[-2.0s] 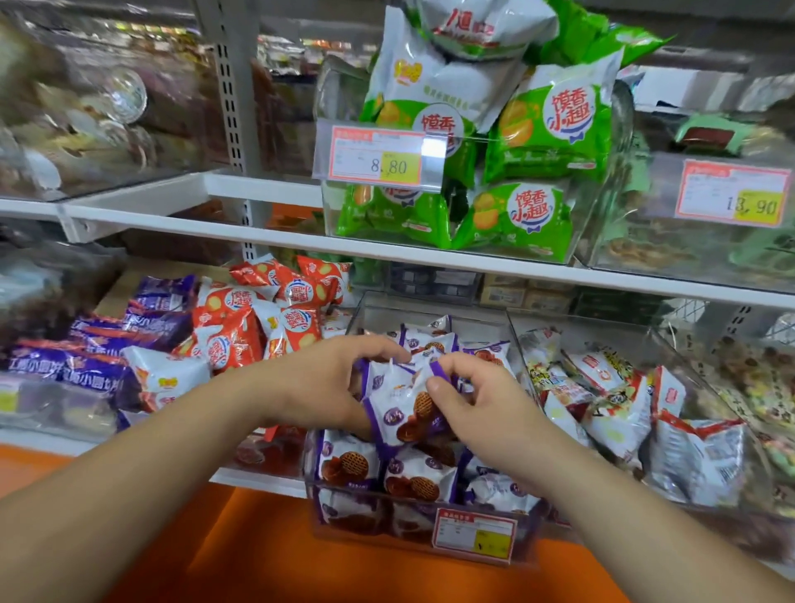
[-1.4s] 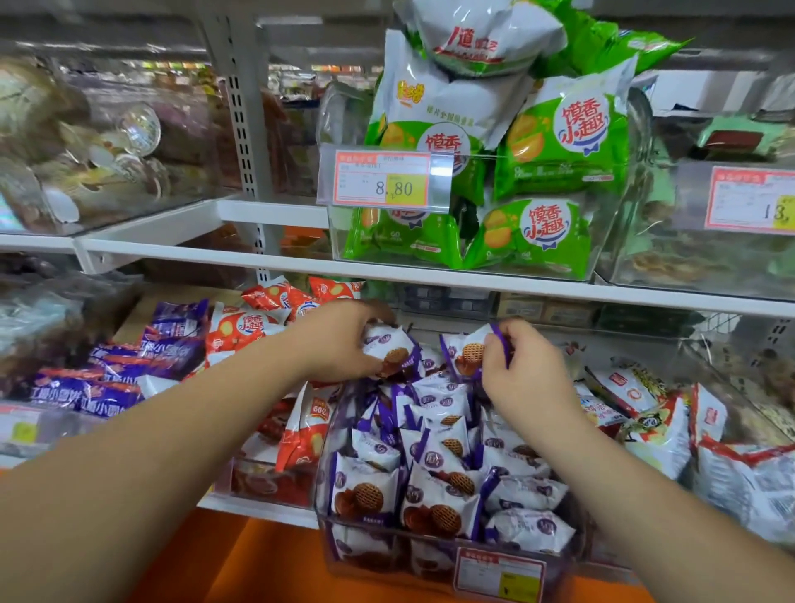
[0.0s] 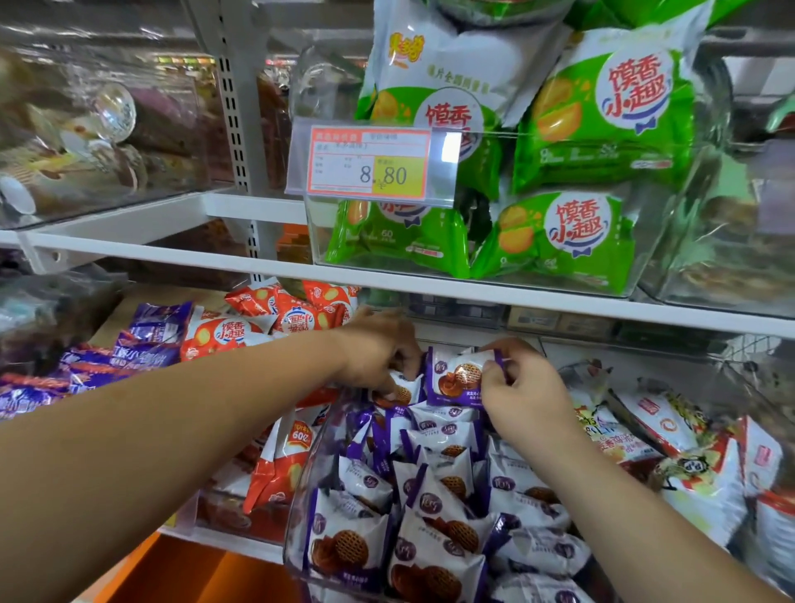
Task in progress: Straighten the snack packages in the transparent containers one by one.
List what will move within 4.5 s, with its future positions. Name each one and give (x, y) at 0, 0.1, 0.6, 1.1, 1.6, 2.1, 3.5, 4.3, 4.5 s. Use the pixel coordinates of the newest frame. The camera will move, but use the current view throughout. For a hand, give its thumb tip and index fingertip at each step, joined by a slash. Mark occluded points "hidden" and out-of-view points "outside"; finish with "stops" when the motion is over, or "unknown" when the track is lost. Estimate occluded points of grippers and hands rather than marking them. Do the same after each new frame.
purple-white cookie packet: (460, 377) (458, 379) (417, 394) (406, 410) (399, 410) (395, 408) (389, 436) hidden hidden
purple-white cookie packet: hidden hidden hidden hidden hidden hidden (509, 401) (431, 398) (389, 379)
left hand: (400, 391)/(413, 371) (400, 395)/(411, 374) (404, 386)/(421, 362) (387, 424)/(384, 389) (394, 419)/(380, 403) (393, 414)/(377, 399) (460, 382)/(475, 379) (419, 405)/(424, 368) (373, 384)/(381, 340)
right hand: (490, 364)/(484, 374) (486, 366)/(487, 380) (445, 367)/(425, 365) (445, 421)/(467, 427) (454, 403)/(431, 401) (429, 421)/(454, 428) (526, 419)/(530, 373) (447, 436)/(437, 374) (416, 412)/(425, 366)

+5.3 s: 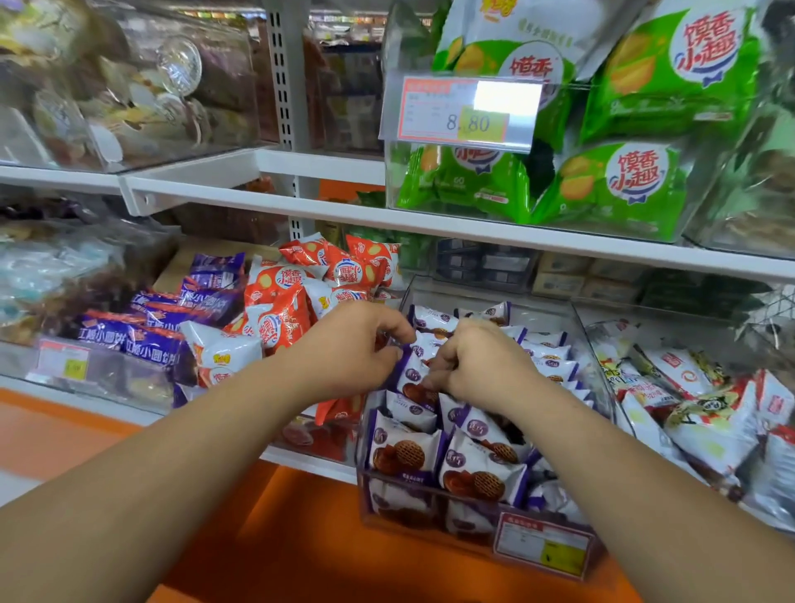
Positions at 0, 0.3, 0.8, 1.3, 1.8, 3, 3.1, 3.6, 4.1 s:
purple-white cookie packet: (414, 375) (424, 364) (433, 370) (433, 370) (433, 370) (433, 370) (433, 370) hidden hidden
purple-white cookie packet: hidden outside outside outside outside (491, 546) (476, 483) (425, 370) (427, 393)
left hand: (396, 346)/(416, 335) (439, 370)/(443, 354) (458, 595)/(448, 598) outside outside (497, 567)/(484, 543) (483, 515)/(468, 474) (422, 378)/(412, 355) (420, 385)/(442, 371)
right hand: (420, 382)/(434, 377) (452, 362)/(447, 370) (475, 592)/outside outside outside (496, 556)/(502, 537) (488, 494)/(496, 480) (448, 437)/(451, 386) (441, 454)/(467, 397)

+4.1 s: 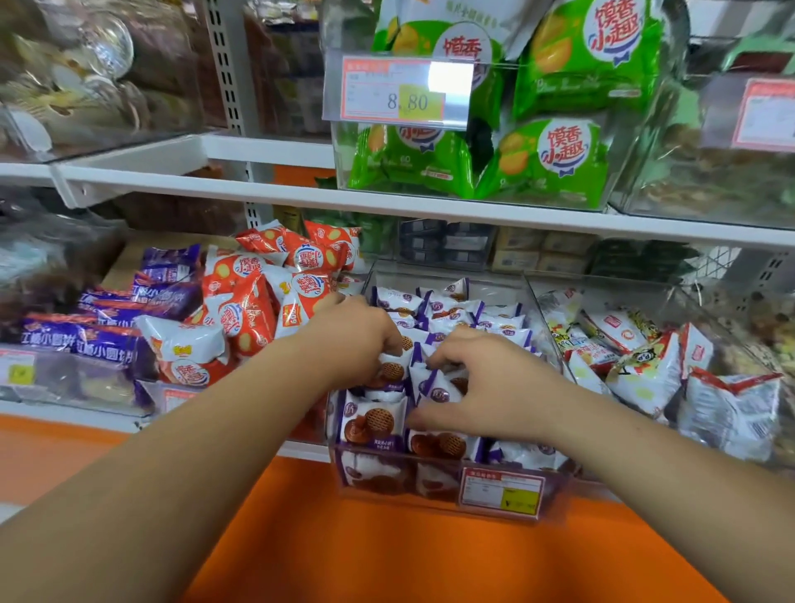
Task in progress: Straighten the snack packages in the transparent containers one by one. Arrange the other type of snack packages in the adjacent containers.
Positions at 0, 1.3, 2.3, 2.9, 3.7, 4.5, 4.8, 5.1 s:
left hand: (384, 362)/(404, 347) (399, 415)/(413, 369) (399, 301)/(429, 280) (407, 315)/(406, 314) (366, 323)/(359, 332) (378, 414)/(382, 420) (377, 408)/(377, 414) (496, 376)/(497, 380)
right hand: (404, 420)/(428, 368) (431, 407)/(424, 373) (465, 300)/(472, 311) (459, 307)/(442, 296) (387, 356)/(386, 337) (429, 427)/(423, 413) (431, 423)/(427, 408) (504, 388)/(501, 386)

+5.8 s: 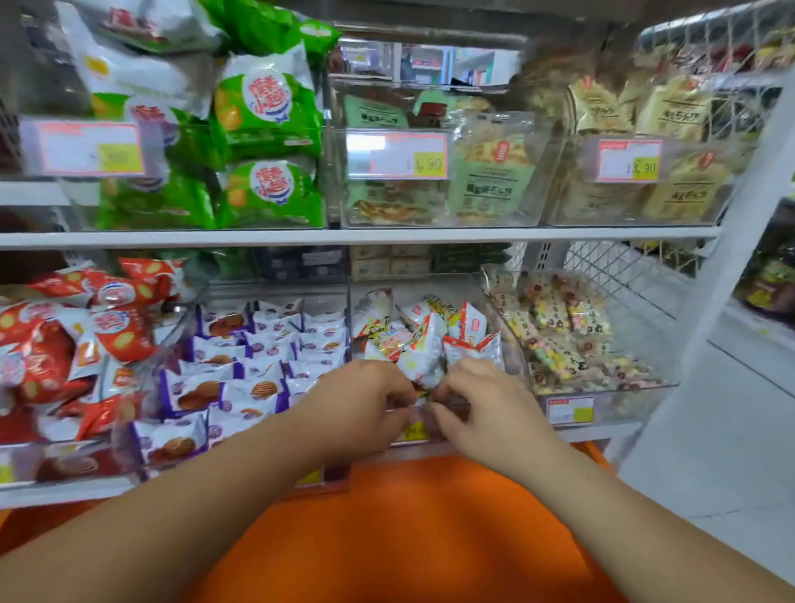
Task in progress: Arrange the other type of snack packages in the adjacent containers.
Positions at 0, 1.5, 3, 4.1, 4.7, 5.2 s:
clear bin of purple packets: (248, 385) (253, 385) (261, 375) (254, 376) stops
clear bin of white-red packets: (425, 363) (425, 363) (425, 363) (431, 361) (441, 348) (452, 403)
left hand: (423, 413)/(413, 410) (192, 452)/(183, 433) (230, 427)/(232, 399) (388, 433)/(404, 408) (402, 376)/(412, 303) (418, 474)/(422, 369)
right hand: (433, 408)/(447, 409) (283, 448)/(272, 421) (262, 440)/(283, 421) (455, 422)/(452, 416) (465, 370)/(456, 369) (484, 470)/(483, 466)

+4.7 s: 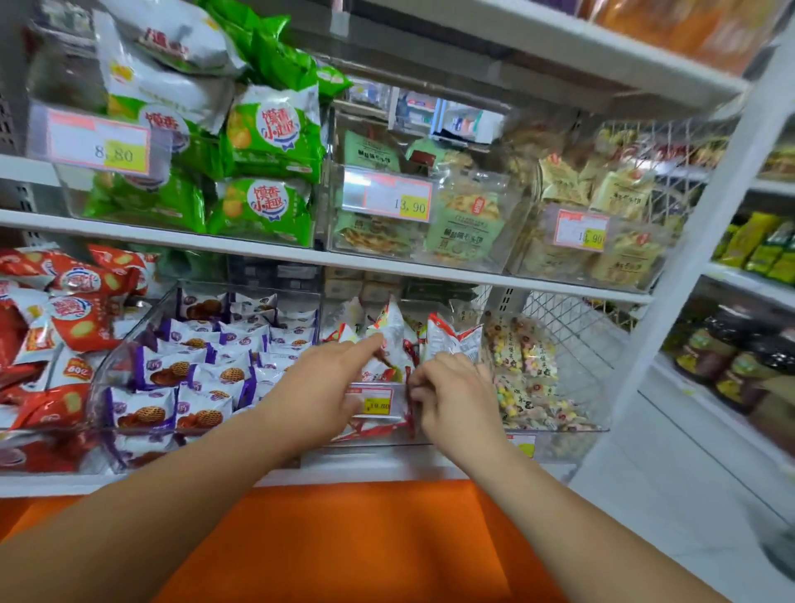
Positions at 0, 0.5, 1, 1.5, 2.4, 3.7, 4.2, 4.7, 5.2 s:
clear bin of white-red packets: (404, 373) (408, 430) (411, 436) stops
white-red snack bag: (349, 352) (349, 352) (349, 352) (357, 343) (353, 343) (356, 330) (380, 323) stops
white-red snack bag: hidden hidden hidden (396, 356) (406, 347) (419, 333) (418, 336) (421, 345) (415, 353)
left hand: (365, 395)/(383, 327) (370, 491)/(386, 389) (359, 390)/(361, 378) (363, 363)/(373, 341) (361, 350)/(354, 335) (355, 339)/(354, 314) (375, 329)/(381, 306) (384, 340)/(389, 319) (380, 332)/(387, 305)
right hand: (424, 396)/(416, 394) (432, 492)/(431, 488) (411, 376)/(414, 364) (385, 364)/(387, 352) (396, 332)/(412, 325) (427, 338)/(436, 320) (405, 327)/(415, 323) (432, 352)/(419, 341) (426, 347)/(426, 337)

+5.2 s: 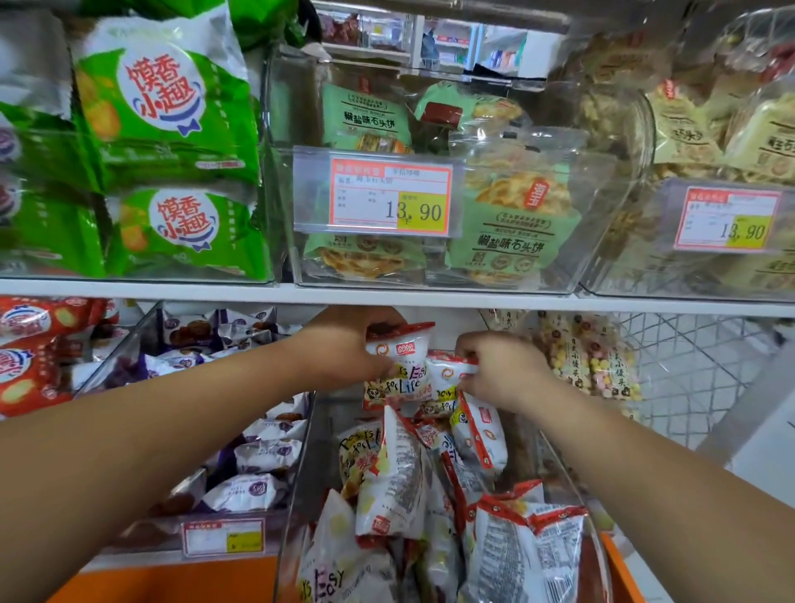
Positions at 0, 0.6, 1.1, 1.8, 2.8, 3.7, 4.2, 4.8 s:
white-red snack bag: (397, 364) (433, 371) (453, 369) (501, 362) (454, 402) (503, 393) (471, 416) (481, 408)
white-red snack bag: (445, 383) hidden hidden (422, 374) stops
white-red snack bag: (390, 479) (390, 479) (348, 391) (356, 392) stops
white-red snack bag: (479, 433) (479, 433) (479, 433) (511, 460) (373, 449) hidden hidden hidden
white-red snack bag: (524, 553) (524, 553) (524, 553) (524, 553) (524, 553) (491, 531) (395, 497) (364, 522)
white-red snack bag: hidden hidden hidden hidden hidden hidden (500, 552) (495, 528)
left hand: (396, 365)/(404, 325) (410, 348)/(389, 337) (352, 349)/(362, 332) (520, 433)/(468, 431) (356, 417)/(398, 368) (500, 505)/(523, 432) (379, 469)/(449, 441) (460, 490)/(476, 480)
right hand: (460, 375)/(459, 361) (446, 391)/(446, 345) (472, 387)/(470, 359) (508, 384)/(509, 347) (452, 392)/(457, 372) (491, 401)/(481, 370) (463, 404)/(462, 378) (486, 402)/(481, 373)

